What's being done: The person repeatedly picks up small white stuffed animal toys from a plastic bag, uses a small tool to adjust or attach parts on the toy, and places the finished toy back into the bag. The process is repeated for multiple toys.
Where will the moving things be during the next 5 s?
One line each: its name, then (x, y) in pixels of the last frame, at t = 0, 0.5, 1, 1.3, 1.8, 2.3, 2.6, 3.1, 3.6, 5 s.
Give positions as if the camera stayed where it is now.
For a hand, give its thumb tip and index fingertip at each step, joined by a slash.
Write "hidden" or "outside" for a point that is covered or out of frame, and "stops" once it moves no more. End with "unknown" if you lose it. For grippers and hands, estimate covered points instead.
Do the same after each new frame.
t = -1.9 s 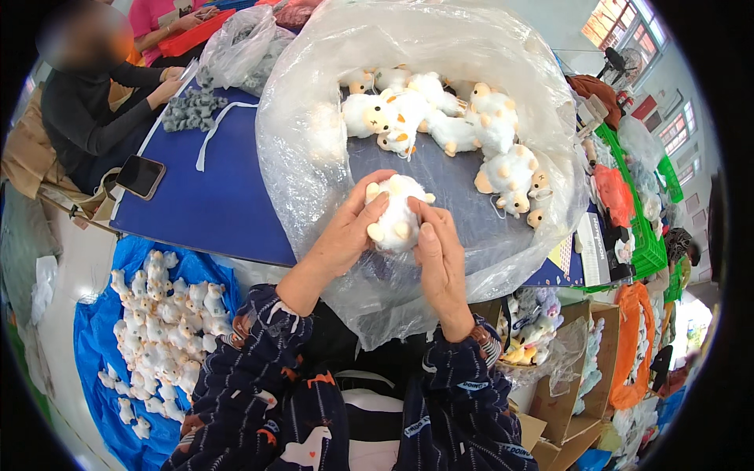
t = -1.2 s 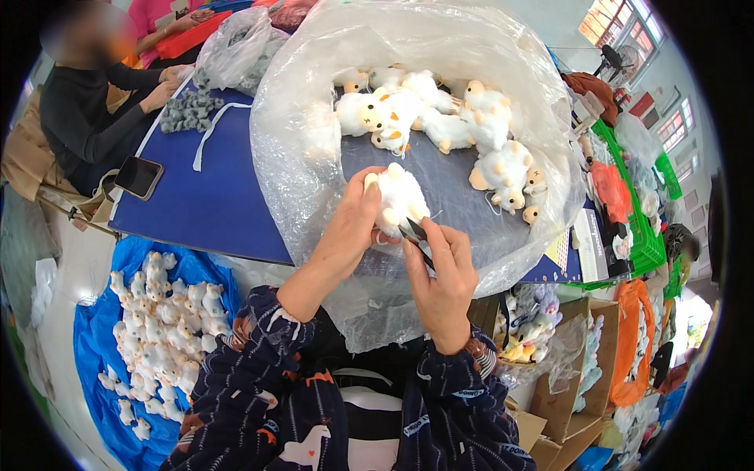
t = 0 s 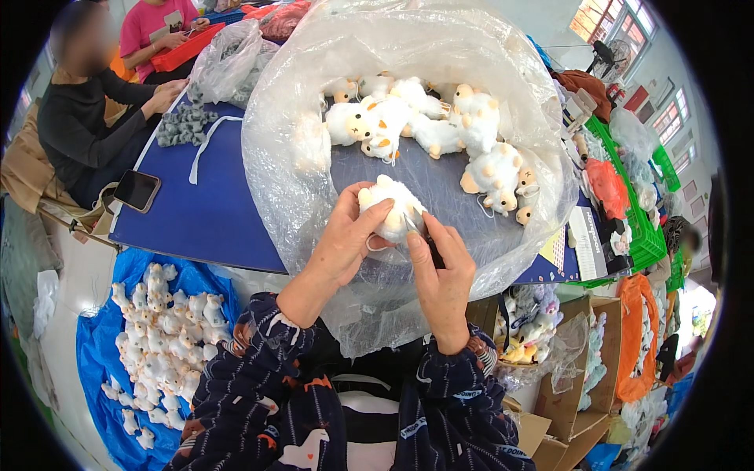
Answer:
white plush lamb toy: (392, 208) (394, 208) (398, 207) (390, 208) (388, 211) (392, 221) (393, 223) (393, 224) (394, 226) hidden
small dark thread snips: (429, 245) (426, 247) (422, 252) (420, 251) (454, 246) (420, 255) (422, 247) (438, 236) (430, 246) (497, 188)
left hand: (386, 200)/(377, 188) (385, 200)/(377, 186) (393, 207)/(381, 190) (399, 218)/(377, 188) (386, 205)/(378, 183) (384, 238)/(382, 202) (387, 241)/(386, 217) (383, 239)/(379, 217) (390, 245)/(379, 212) (230, 298)/(267, 244)
right hand: (412, 238)/(423, 218) (409, 247)/(423, 219) (401, 250)/(417, 226) (399, 244)/(412, 235) (432, 235)/(430, 230) (394, 263)/(397, 260) (403, 243)/(415, 229) (419, 236)/(414, 230) (409, 242)/(408, 227) (493, 185)/(504, 180)

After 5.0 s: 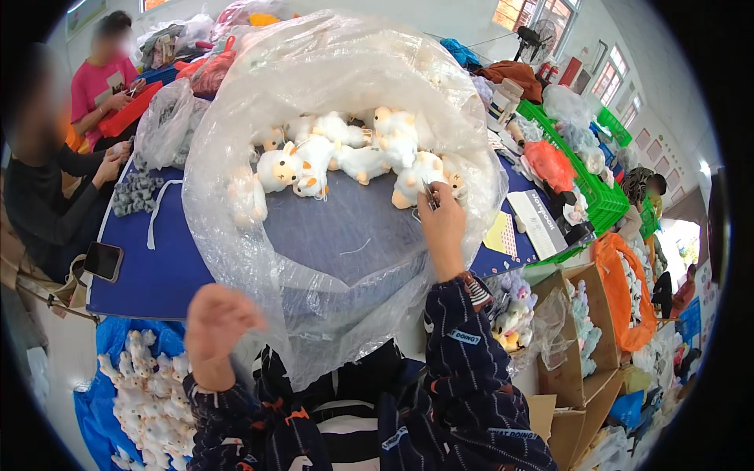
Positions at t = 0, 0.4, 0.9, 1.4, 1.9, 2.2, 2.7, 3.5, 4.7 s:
white plush lamb toy: (418, 178) (375, 206) (330, 277) (327, 277) (328, 280) (332, 279) (330, 278) (332, 277) (336, 241)
small dark thread snips: (430, 197) (408, 257) (369, 257) (396, 263) (384, 275) (377, 282) (416, 288) (383, 279) (372, 253)
left hand: (197, 347)/(217, 295) (342, 269)/(326, 238) (330, 295)/(319, 232) (313, 290)/(313, 277) (315, 295)/(317, 283) (323, 297)/(320, 288) (320, 295)/(315, 288) (316, 287)/(314, 280) (340, 259)/(323, 222)
right hand: (425, 195)/(436, 187) (403, 229)/(399, 232) (348, 259)/(349, 251) (366, 264)/(366, 256) (395, 246)/(395, 245) (360, 281)/(364, 271) (378, 309)/(375, 280) (361, 282)/(362, 265) (346, 255)/(351, 223)

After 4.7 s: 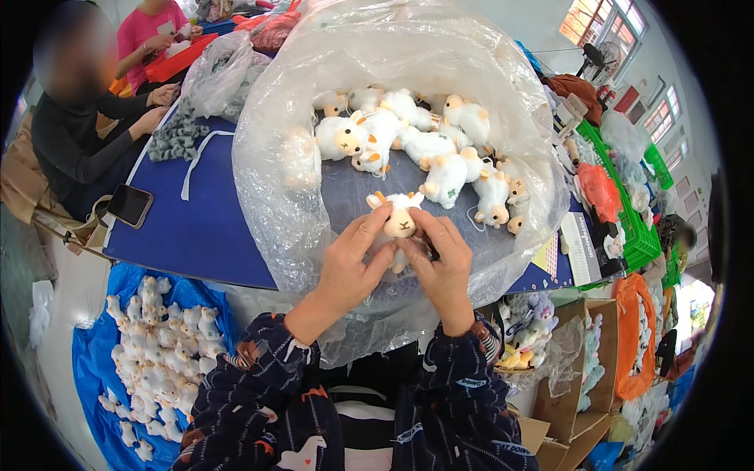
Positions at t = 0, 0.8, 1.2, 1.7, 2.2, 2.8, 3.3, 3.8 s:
white plush lamb toy: (397, 226) (396, 223) (397, 225) (386, 214) (392, 213) (400, 211) (402, 208) (406, 204)
small dark thread snips: (429, 246) (439, 231) (417, 228) (467, 245) (424, 253) (446, 213) (440, 232) (433, 246)
left hand: (394, 245)/(386, 203) (395, 235)/(377, 188) (409, 255)/(388, 202) (391, 228)/(383, 196) (379, 241)/(382, 216) (402, 238)/(397, 196) (404, 240)/(399, 196) (399, 227)/(403, 216)
right hand: (401, 242)/(415, 210) (412, 224)/(422, 204) (403, 230)/(422, 213) (435, 238)/(443, 224) (409, 245)/(417, 227) (424, 212)/(423, 207) (416, 230)/(417, 228) (410, 240)/(418, 225)

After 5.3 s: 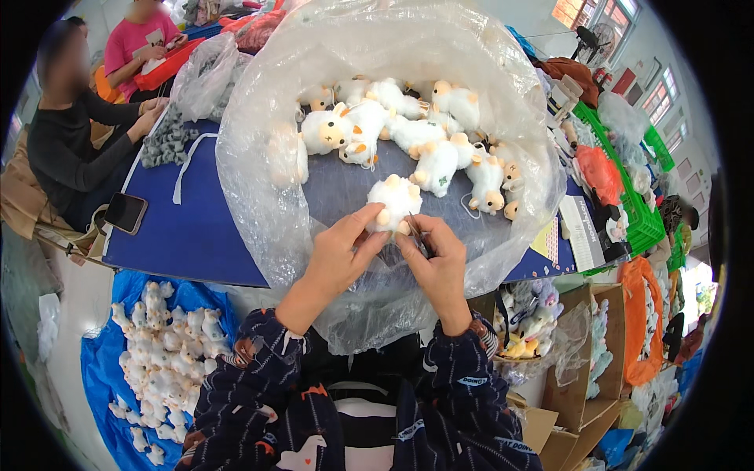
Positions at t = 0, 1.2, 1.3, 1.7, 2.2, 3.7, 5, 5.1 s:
white plush lamb toy: (395, 203) (382, 232) (365, 233) hidden hidden hidden hidden hidden
white plush lamb toy: (441, 164) (441, 164) (441, 164) (439, 159) (429, 166) (380, 206) (391, 205) (392, 207)
small dark thread snips: (419, 241) (419, 228) (419, 226) (447, 179) (447, 169) (434, 237) (420, 247) (420, 244)
left hand: (384, 237)/(378, 207) (359, 237)/(362, 209) (333, 234)/(332, 206) (203, 235)/(259, 193) (369, 204)/(375, 193) (378, 234)/(376, 222) (383, 214)/(381, 202) (390, 208)/(387, 196)
right hand: (400, 238)/(409, 223) (397, 220)/(416, 191) (388, 224)/(406, 193) (436, 184)/(447, 179) (428, 166)/(454, 163) (408, 248)/(414, 224) (401, 247)/(407, 234) (407, 243)/(414, 231)

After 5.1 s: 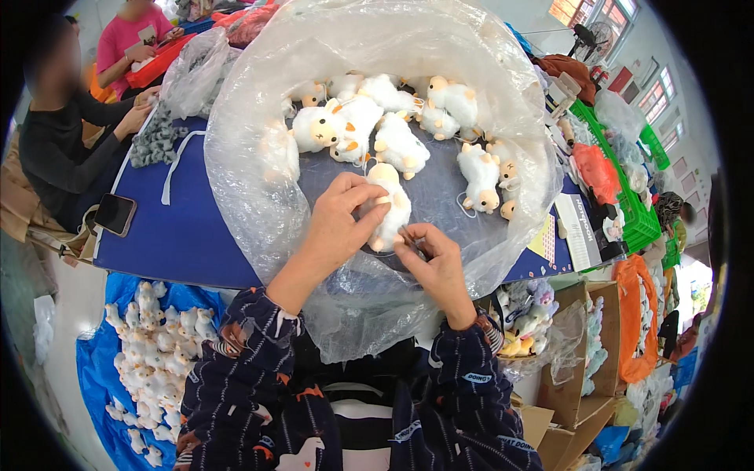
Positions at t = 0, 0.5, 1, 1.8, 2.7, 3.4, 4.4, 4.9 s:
white plush lamb toy: (386, 207) (389, 212) (393, 211) (411, 208) (405, 200) (403, 201) (384, 195) (346, 221)
small dark thread snips: (415, 245) (430, 211) (437, 235) (472, 236) (442, 230) (430, 229) (421, 240) (408, 278)
left hand: (384, 209)/(381, 196) (378, 211)/(383, 203) (387, 215)/(386, 203) (405, 253)/(408, 231) (399, 224)/(395, 213) (395, 214)/(392, 213) (368, 207)/(375, 195) (346, 252)/(355, 213)
right hand: (402, 244)/(408, 231) (409, 212)/(409, 208) (410, 236)/(415, 218) (446, 233)/(439, 238) (427, 230)/(434, 209) (420, 233)/(426, 212) (399, 237)/(407, 219) (384, 268)/(394, 262)

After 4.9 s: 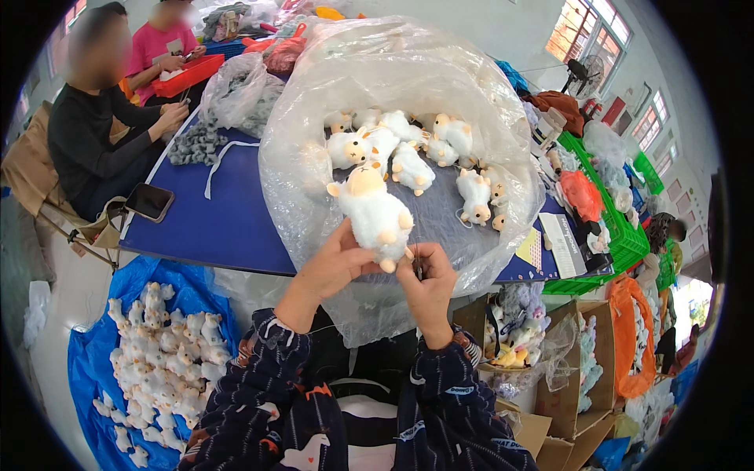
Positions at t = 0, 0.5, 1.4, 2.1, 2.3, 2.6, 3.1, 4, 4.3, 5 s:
white plush lamb toy: (373, 215) (379, 237) (376, 250) (382, 270) (380, 264) (379, 256) (382, 254) (390, 240) (390, 239) (392, 229)
small dark thread snips: (418, 266) (428, 283) (401, 302) (429, 279) (474, 281) (427, 263) (432, 258) (447, 266) (426, 267) (427, 249)
left hand: (372, 240)/(377, 214) (367, 246)/(378, 227) (368, 255)/(380, 241) (375, 289)/(380, 257) (376, 288)/(379, 250) (374, 280)/(383, 239) (377, 263)/(375, 251) (390, 263)/(384, 231) (390, 261)/(382, 224) (385, 249)/(383, 218)
right hand: (399, 258)/(407, 254) (398, 273)/(412, 257) (384, 297)/(395, 282) (406, 269)/(409, 269) (447, 281)/(440, 284) (405, 262)/(405, 254) (407, 255)/(406, 254) (421, 257)/(424, 252) (407, 257)/(411, 252) (407, 243)/(407, 241)

